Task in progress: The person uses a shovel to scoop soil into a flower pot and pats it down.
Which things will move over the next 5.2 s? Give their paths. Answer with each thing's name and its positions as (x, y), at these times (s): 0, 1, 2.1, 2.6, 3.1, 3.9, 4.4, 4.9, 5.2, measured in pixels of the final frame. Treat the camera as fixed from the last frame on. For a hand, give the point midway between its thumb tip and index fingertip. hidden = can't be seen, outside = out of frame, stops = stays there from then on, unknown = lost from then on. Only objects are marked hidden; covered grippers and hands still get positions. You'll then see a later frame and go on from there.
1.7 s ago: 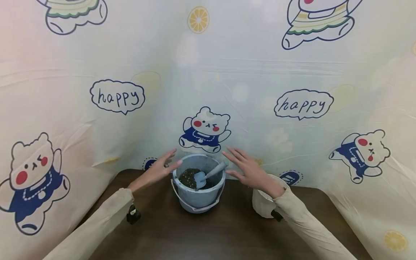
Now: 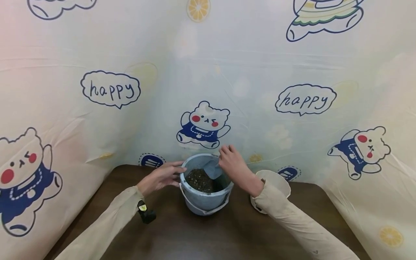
small blue shovel: (218, 165) hidden (216, 178) (219, 171) (226, 166) (264, 163) (281, 177) (267, 175) (269, 170)
white ribbed flower pot: (270, 192) (270, 192) (270, 192) (270, 192) (270, 192) (270, 192) (270, 192) (261, 186) (260, 186)

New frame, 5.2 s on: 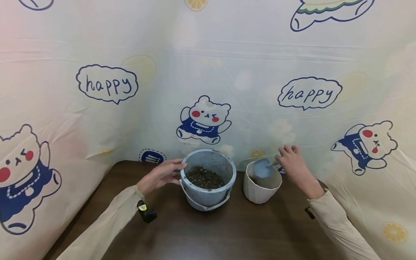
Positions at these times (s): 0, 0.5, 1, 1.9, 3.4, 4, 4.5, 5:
small blue shovel: (271, 166) (266, 148) (237, 156) (225, 175) (217, 175) (219, 174) (225, 163) (237, 163)
right hand: (276, 162) (273, 147) (241, 152) (223, 166) (214, 172) (217, 171) (225, 162) (238, 161)

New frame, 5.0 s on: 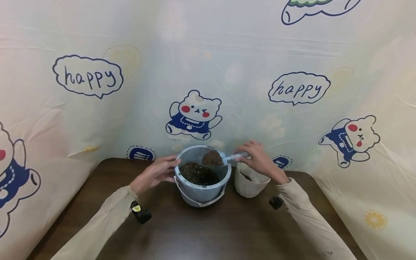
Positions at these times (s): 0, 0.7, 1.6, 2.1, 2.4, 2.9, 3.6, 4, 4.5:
small blue shovel: (228, 159) (253, 154) (274, 156) (265, 147) (249, 147) (222, 151) (206, 170) (204, 171) (202, 170)
right hand: (229, 157) (255, 155) (276, 153) (268, 145) (254, 143) (229, 147) (207, 165) (202, 168) (199, 167)

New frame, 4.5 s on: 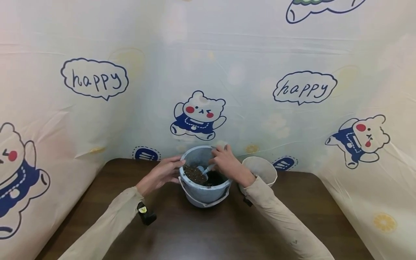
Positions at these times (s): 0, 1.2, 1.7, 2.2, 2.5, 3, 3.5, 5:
small blue shovel: (207, 170) (217, 161) (227, 159) (245, 155) (256, 155) (271, 159) (277, 162) (238, 146)
right hand: (203, 168) (216, 160) (226, 159) (245, 155) (258, 157) (273, 160) (281, 158) (243, 143)

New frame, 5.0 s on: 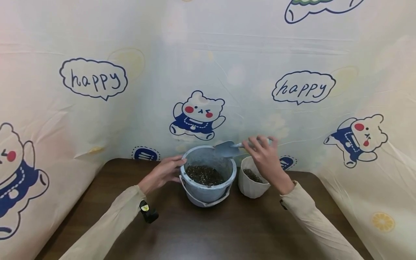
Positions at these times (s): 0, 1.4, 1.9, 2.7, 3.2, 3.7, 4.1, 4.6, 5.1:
small blue shovel: (237, 146) (216, 168) (213, 171) (214, 173) (214, 173) (216, 168) (222, 161) (234, 156) (250, 150)
right hand: (242, 142) (214, 162) (210, 167) (211, 170) (212, 171) (215, 166) (221, 160) (234, 156) (251, 150)

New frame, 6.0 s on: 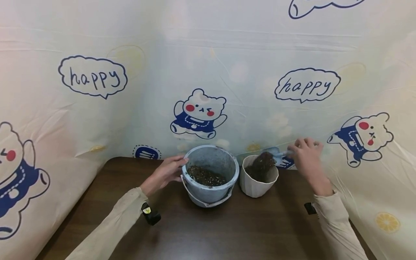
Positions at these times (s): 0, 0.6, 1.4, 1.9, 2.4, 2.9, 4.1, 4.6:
small blue shovel: (281, 155) (274, 147) (217, 154) (214, 167) (210, 172) (210, 172) (212, 170) (218, 167)
right hand: (283, 152) (278, 145) (220, 149) (216, 159) (207, 170) (205, 171) (208, 168) (215, 165)

